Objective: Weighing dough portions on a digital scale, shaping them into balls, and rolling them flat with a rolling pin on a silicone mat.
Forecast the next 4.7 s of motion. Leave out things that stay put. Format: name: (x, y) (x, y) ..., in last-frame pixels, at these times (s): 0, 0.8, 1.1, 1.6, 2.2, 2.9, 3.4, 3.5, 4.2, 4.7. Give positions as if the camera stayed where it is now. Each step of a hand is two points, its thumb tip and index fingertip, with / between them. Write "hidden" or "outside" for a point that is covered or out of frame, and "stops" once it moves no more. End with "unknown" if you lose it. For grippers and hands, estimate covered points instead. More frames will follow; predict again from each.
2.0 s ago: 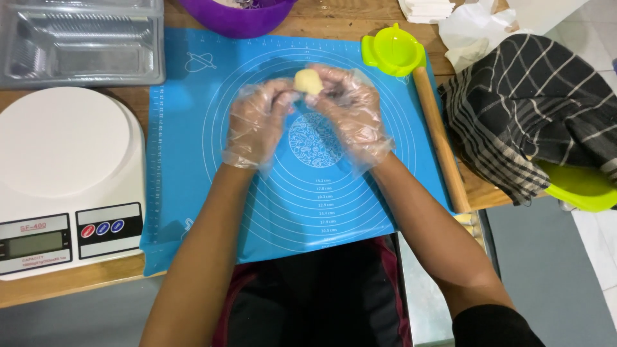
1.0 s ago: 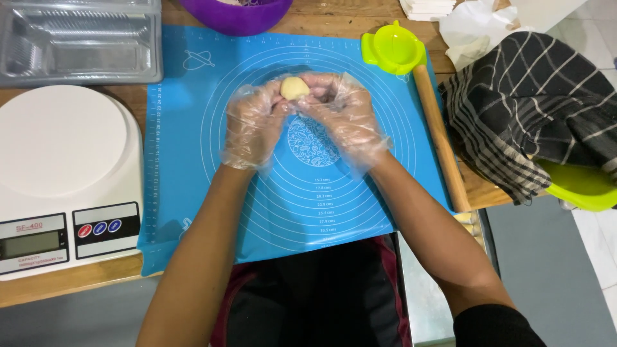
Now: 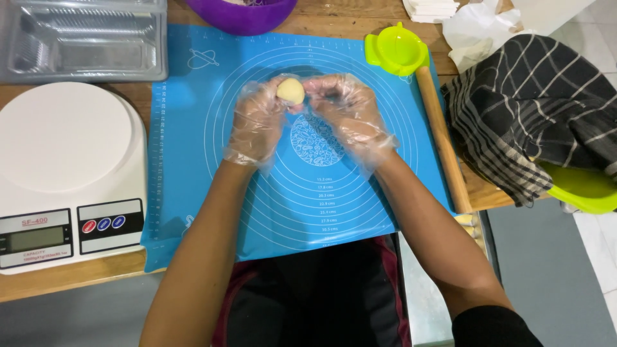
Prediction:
small pale yellow dough ball: (291, 92) (299, 99) (303, 99) (312, 92) (289, 87) (299, 100) (290, 89) (296, 88) (296, 92) (309, 88)
left hand: (286, 91)/(297, 83) (299, 109)/(302, 104) (306, 115)/(302, 126) (297, 90)/(303, 79) (297, 97)/(291, 61) (316, 112)/(310, 85) (304, 102)/(302, 72) (310, 105)/(309, 72) (292, 85)/(294, 85) (304, 100)/(302, 84)
right hand: (300, 100)/(301, 83) (291, 108)/(295, 91) (287, 110)/(288, 97) (297, 94)/(303, 83) (299, 105)/(300, 77) (303, 99)/(303, 92) (299, 97)/(297, 74) (297, 97)/(300, 72) (299, 103)/(301, 78) (299, 94)/(304, 76)

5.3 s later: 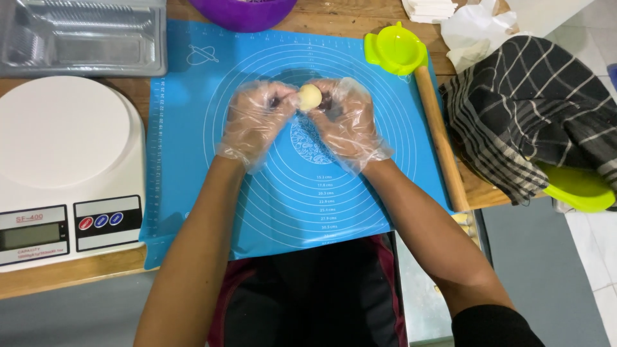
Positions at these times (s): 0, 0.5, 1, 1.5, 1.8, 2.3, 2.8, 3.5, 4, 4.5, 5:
small pale yellow dough ball: (309, 96) (309, 99) (306, 89) (289, 76) (281, 79) (300, 82) (301, 82) (307, 93) (316, 98) (314, 106) (291, 76)
left hand: (297, 91)/(298, 93) (300, 99)/(308, 70) (303, 97)/(307, 71) (282, 86)/(284, 65) (281, 83)/(280, 65) (301, 90)/(301, 77) (294, 86)/(293, 77) (301, 98)/(296, 84) (304, 98)/(305, 91) (313, 113)/(309, 100) (299, 88)/(295, 63)
right hand: (299, 104)/(304, 91) (309, 97)/(306, 94) (306, 99)/(312, 111) (327, 121)/(336, 133) (338, 151)/(337, 149) (320, 134)/(312, 118) (309, 96)/(316, 68) (301, 111)/(309, 73) (307, 99)/(307, 92) (313, 105)/(324, 114) (299, 117)/(323, 107)

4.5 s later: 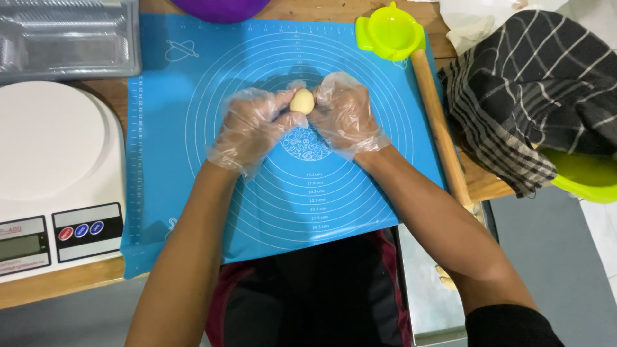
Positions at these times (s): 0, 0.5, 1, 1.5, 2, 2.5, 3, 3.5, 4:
small pale yellow dough ball: (302, 101) (272, 71) (295, 86) (295, 88) (296, 92) (306, 101) (293, 95) (306, 101) (297, 95)
left hand: (300, 109)/(296, 96) (281, 84)/(277, 56) (298, 98)/(297, 76) (293, 100)/(287, 74) (304, 101)/(292, 77) (296, 113)/(307, 74) (300, 103)/(293, 90) (294, 109)/(306, 82) (310, 107)/(300, 80)
right hand: (301, 100)/(313, 109) (284, 115)/(308, 103) (295, 94)/(300, 77) (308, 79)/(307, 76) (287, 91)/(291, 87) (309, 78)/(312, 74) (297, 90)/(301, 83) (315, 70)/(310, 77) (300, 87)/(303, 84)

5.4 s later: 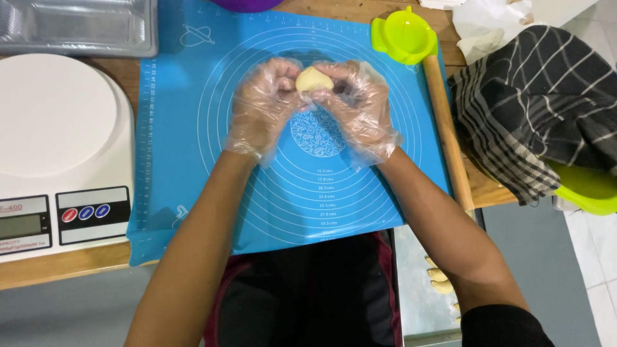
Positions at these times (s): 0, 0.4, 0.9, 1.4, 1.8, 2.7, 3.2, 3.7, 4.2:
small pale yellow dough ball: (314, 81) (314, 83) (320, 94) (316, 95) (319, 90) (317, 91) (312, 79) (312, 85) (310, 88)
left hand: (318, 95)/(304, 74) (317, 96)/(313, 61) (320, 110)/(320, 82) (310, 101)/(306, 95) (327, 108)/(318, 71) (321, 100)/(326, 68) (321, 91)/(311, 65) (315, 99)/(308, 76) (312, 96)/(309, 74)
right hand: (313, 95)/(319, 68) (329, 81)/(321, 71) (330, 77)/(331, 74) (324, 82)/(319, 92) (324, 82)/(331, 81) (327, 75)/(333, 69) (311, 91)/(316, 66) (324, 80)/(326, 69) (324, 80)/(317, 74)

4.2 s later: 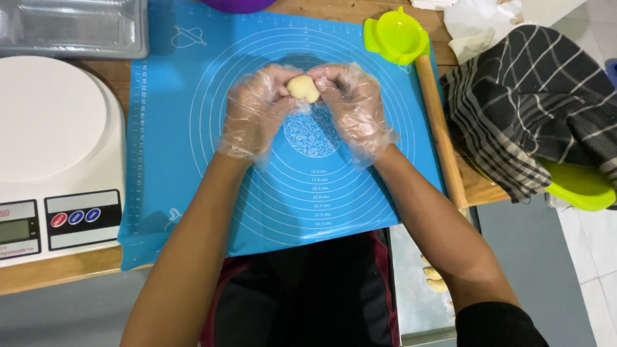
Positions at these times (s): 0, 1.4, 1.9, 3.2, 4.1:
left hand: (304, 97)/(301, 74) (311, 100)/(301, 71) (304, 97)/(298, 86) (313, 103)/(300, 66) (311, 97)/(304, 59)

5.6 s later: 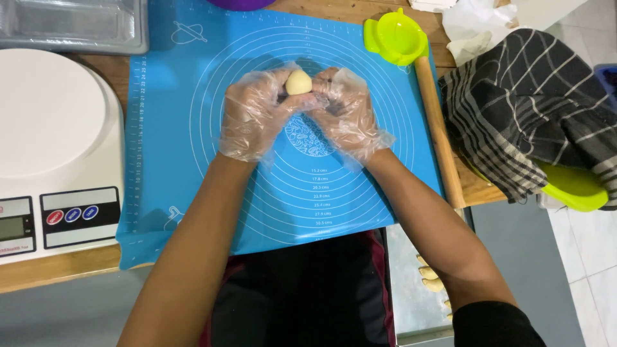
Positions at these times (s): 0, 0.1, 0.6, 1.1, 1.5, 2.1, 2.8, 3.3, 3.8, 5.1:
small pale yellow dough ball: (298, 82) (300, 84) (291, 67) (302, 76) (308, 80) (305, 75) (306, 74) (308, 78) (307, 79) (312, 68)
left hand: (314, 96)/(301, 71) (321, 99)/(305, 71) (298, 82)/(287, 44) (291, 78)/(291, 64) (311, 101)/(307, 66) (290, 76)/(292, 63) (304, 86)/(298, 49) (313, 95)/(304, 44) (309, 99)/(300, 49) (306, 78)/(300, 58)
right hand: (297, 100)/(297, 94) (299, 103)/(299, 97) (321, 74)/(318, 65) (309, 91)/(312, 59) (309, 91)/(309, 71) (305, 95)/(304, 67) (306, 93)/(305, 66) (315, 85)/(307, 73) (315, 90)/(302, 89) (311, 79)/(317, 51)

